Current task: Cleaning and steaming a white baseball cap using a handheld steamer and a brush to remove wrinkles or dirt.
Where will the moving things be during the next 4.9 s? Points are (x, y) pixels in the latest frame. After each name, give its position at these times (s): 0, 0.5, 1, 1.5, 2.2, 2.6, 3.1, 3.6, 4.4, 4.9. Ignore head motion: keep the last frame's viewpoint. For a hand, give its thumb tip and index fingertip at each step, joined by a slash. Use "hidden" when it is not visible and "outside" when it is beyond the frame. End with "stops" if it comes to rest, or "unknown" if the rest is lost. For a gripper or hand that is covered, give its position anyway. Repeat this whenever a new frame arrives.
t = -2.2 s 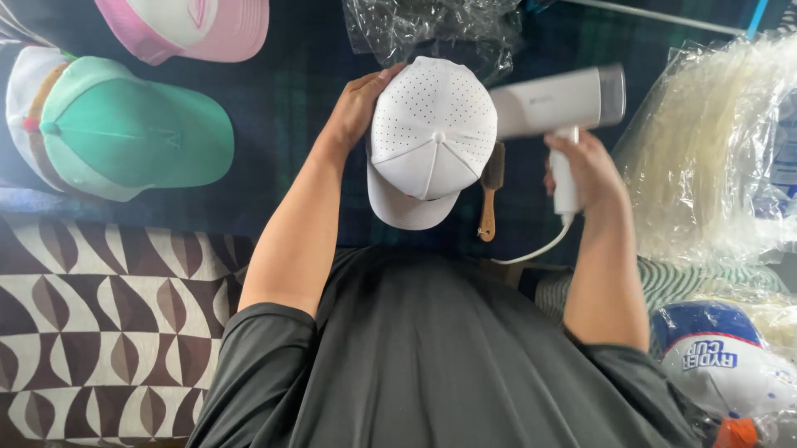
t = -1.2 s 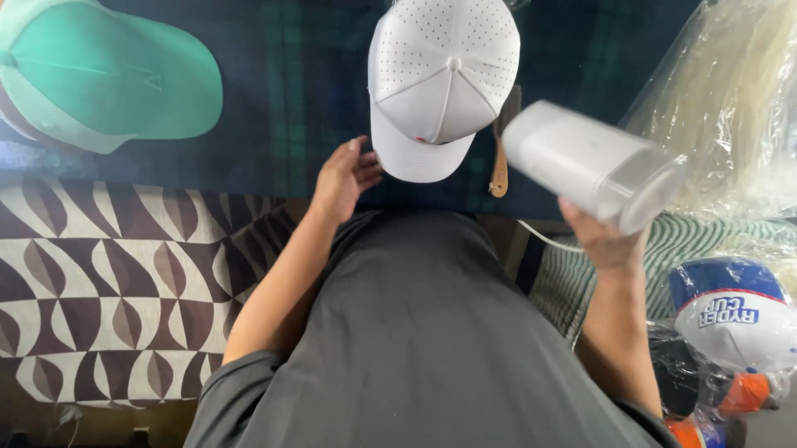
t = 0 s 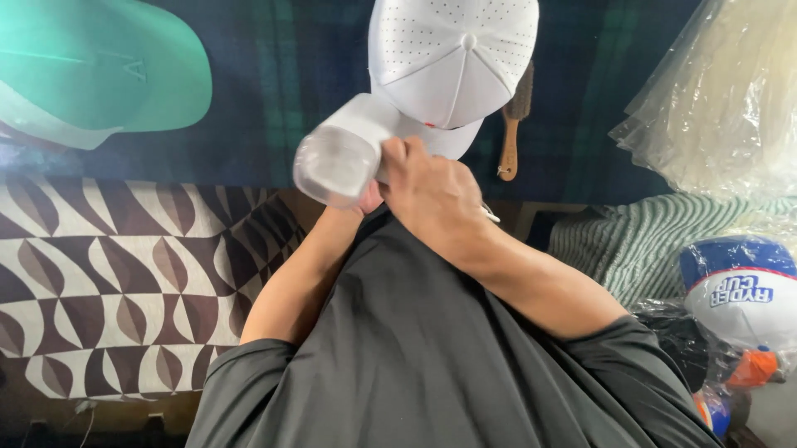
white perforated baseball cap: (451, 60) (445, 66) (443, 65) (451, 55) (442, 56) (440, 49) (445, 51) (445, 53) (417, 55) (434, 22)
white handheld steamer: (349, 149) (484, 183) (507, 172) (359, 150) (590, 115) (579, 93) (591, 93) stops
left hand: (346, 120)/(393, 123) (370, 122)/(383, 119) (367, 120)/(381, 117) (336, 114)/(383, 128) (370, 117)/(378, 122) (370, 127)/(376, 130) (365, 100)/(367, 84) (377, 115)/(376, 97) (372, 84)/(363, 43) (375, 60)/(378, 23)
right hand: (385, 192)/(400, 161) (510, 183)/(510, 169) (530, 172)/(534, 164) (400, 182)/(412, 152) (582, 157)/(615, 137) (580, 135)/(598, 117) (570, 129)/(583, 112) (494, 122)/(500, 102) (501, 104)/(529, 55) (531, 23)/outside

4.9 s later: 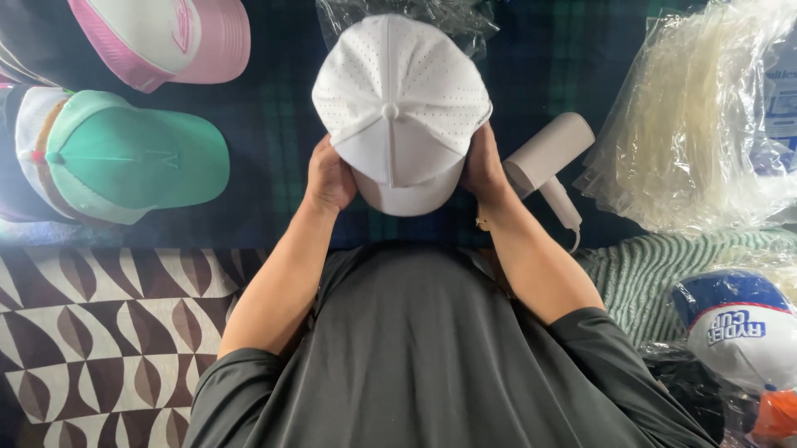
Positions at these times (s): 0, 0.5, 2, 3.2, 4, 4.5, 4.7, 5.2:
white perforated baseball cap: (400, 115) (395, 92) (394, 195) (408, 190) (407, 197) (412, 190) (407, 195) (415, 230)
wooden bristle brush: hidden hidden (492, 190) (401, 220) (445, 212) (411, 225) (434, 211) (436, 221)
left hand: (353, 145)/(354, 120) (338, 145)/(343, 128) (352, 233)/(341, 215) (367, 239)/(365, 226) (359, 236)/(357, 226) (355, 234)/(353, 223) (353, 234)/(349, 223) (371, 230)/(363, 197)
right hand: (473, 110)/(471, 89) (496, 103)/(473, 97) (497, 233)/(506, 224) (430, 256)/(424, 238) (460, 241)/(463, 222) (440, 252)/(437, 238) (452, 244)/(455, 223) (461, 245)/(460, 220)

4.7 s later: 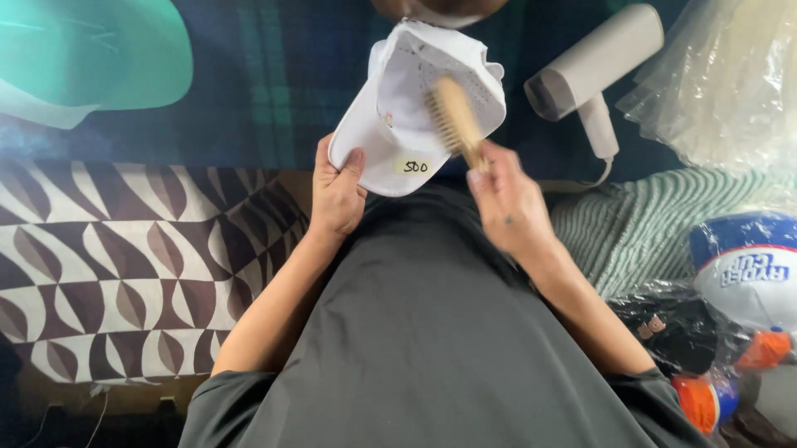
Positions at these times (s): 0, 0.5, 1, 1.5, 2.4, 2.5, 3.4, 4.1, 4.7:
white perforated baseball cap: (421, 105) (430, 150) (444, 155) (433, 165) (435, 162) (443, 162) (453, 148) (455, 115) (451, 136)
wooden bristle brush: (460, 124) (465, 137) (404, 173) (448, 96) (425, 138) (415, 143) (432, 117) (460, 113) (442, 117)
left hand: (352, 152)/(347, 138) (375, 147)/(365, 103) (384, 183)/(391, 133) (376, 182)/(388, 138) (381, 185)/(393, 145) (382, 188)/(394, 146) (385, 172)/(394, 139) (381, 97)/(400, 94) (379, 109)/(393, 103)
right hand: (476, 170)/(481, 143) (489, 171)/(493, 137) (438, 194)/(429, 168) (475, 136)/(475, 109) (462, 165)/(456, 144) (447, 165)/(441, 145) (470, 141)/(468, 119) (492, 146)/(490, 119) (476, 150)/(474, 124)

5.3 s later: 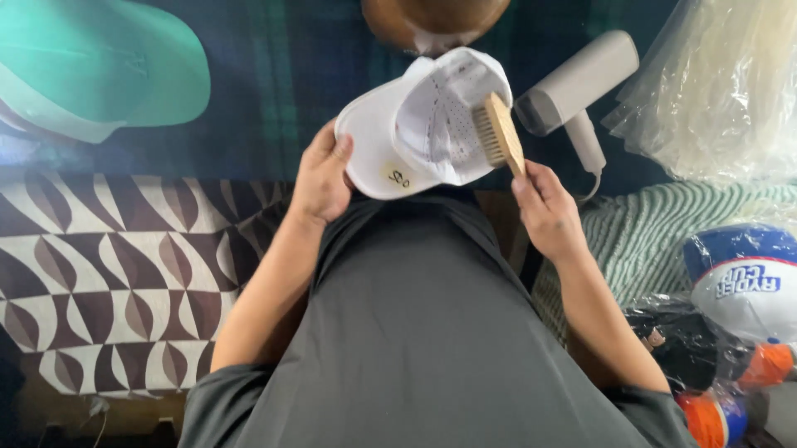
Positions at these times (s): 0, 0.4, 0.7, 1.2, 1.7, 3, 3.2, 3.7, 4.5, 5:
white perforated baseball cap: (423, 124) (424, 122) (426, 119) (420, 112) (421, 148) (430, 99) (435, 99) (439, 101) (450, 91) (432, 93)
wooden bristle brush: (502, 138) (484, 154) (459, 149) (429, 153) (556, 105) (472, 127) (418, 169) (466, 132) (447, 123) (413, 191)
left hand: (348, 131)/(350, 114) (346, 150)/(350, 131) (346, 150)/(348, 129) (363, 128)/(367, 106) (408, 77)/(420, 68) (389, 135)/(373, 102) (395, 137)/(389, 125) (398, 135)/(380, 97) (405, 104)/(402, 65) (391, 99)/(387, 57)
right hand: (519, 178)/(515, 165) (494, 191)/(500, 166) (475, 184)/(475, 158) (446, 196)/(451, 165) (498, 146)/(545, 107) (478, 176)/(487, 149) (436, 200)/(439, 181) (477, 177)/(483, 160) (471, 160)/(466, 134) (454, 213)/(442, 192)

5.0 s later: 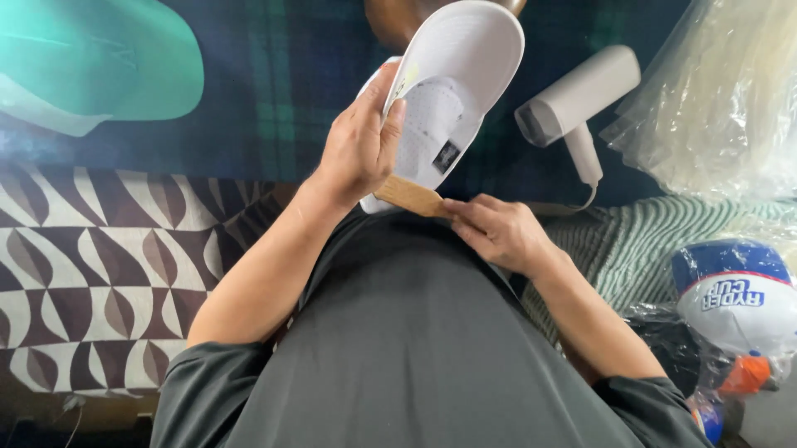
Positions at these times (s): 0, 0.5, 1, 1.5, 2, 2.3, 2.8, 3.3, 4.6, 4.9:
white perforated baseball cap: (441, 102) (442, 106) (442, 102) (445, 94) (449, 111) (441, 99) (460, 94) (449, 103) (430, 94) (441, 96)
wooden bristle brush: (415, 199) (449, 138) (413, 183) (434, 146) (404, 202) (452, 140) (443, 145) (410, 191) (432, 161) (448, 145)
left hand: (398, 107)/(396, 63) (391, 142)/(371, 100) (391, 132)/(371, 98) (417, 93)/(420, 44) (411, 101)/(411, 58) (387, 99)/(375, 54) (407, 103)/(407, 55) (398, 106)/(393, 67) (372, 123)/(348, 98) (385, 118)/(365, 84)
right hand: (456, 223)/(445, 202) (475, 193)/(475, 170) (433, 214)/(431, 194) (463, 182)/(445, 157) (425, 222)/(416, 204) (478, 187)/(478, 161) (466, 178)/(457, 164) (434, 212)/(424, 194) (448, 190)/(450, 173) (465, 180)/(465, 166)

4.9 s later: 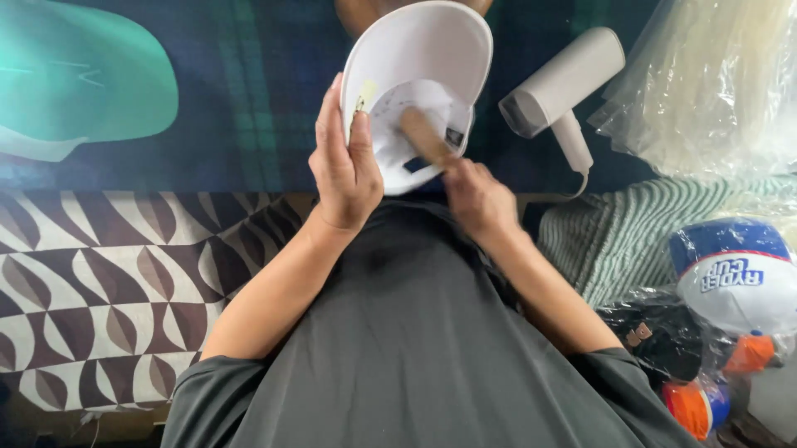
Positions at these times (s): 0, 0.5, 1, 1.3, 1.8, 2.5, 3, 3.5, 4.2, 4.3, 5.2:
white perforated baseball cap: (415, 97) (402, 157) (399, 103) (302, 111) (404, 157) (392, 141) (400, 150) (413, 142) (406, 134) (400, 134) (399, 153)
wooden bristle brush: (431, 142) (585, 71) (574, 133) (522, 144) (399, 183) (404, 156) (420, 150) (401, 175) (405, 148) (411, 158) (433, 173)
left hand: (359, 123)/(335, 90) (404, 105)/(413, 83) (374, 232)/(363, 208) (322, 211)/(301, 170) (351, 174)/(349, 156) (355, 134)/(358, 114) (352, 138)/(362, 121) (370, 147)/(383, 125) (339, 140)/(343, 126) (328, 132)/(333, 115) (356, 107)/(365, 106)
right hand: (450, 176)/(450, 163) (511, 143)/(553, 149) (477, 191)/(507, 191) (479, 198)/(487, 205) (420, 208)/(417, 204) (422, 190)/(429, 183) (439, 178)/(448, 174) (427, 199)/(427, 195) (424, 188)/(433, 181) (435, 191)/(442, 178) (462, 193)/(471, 189)

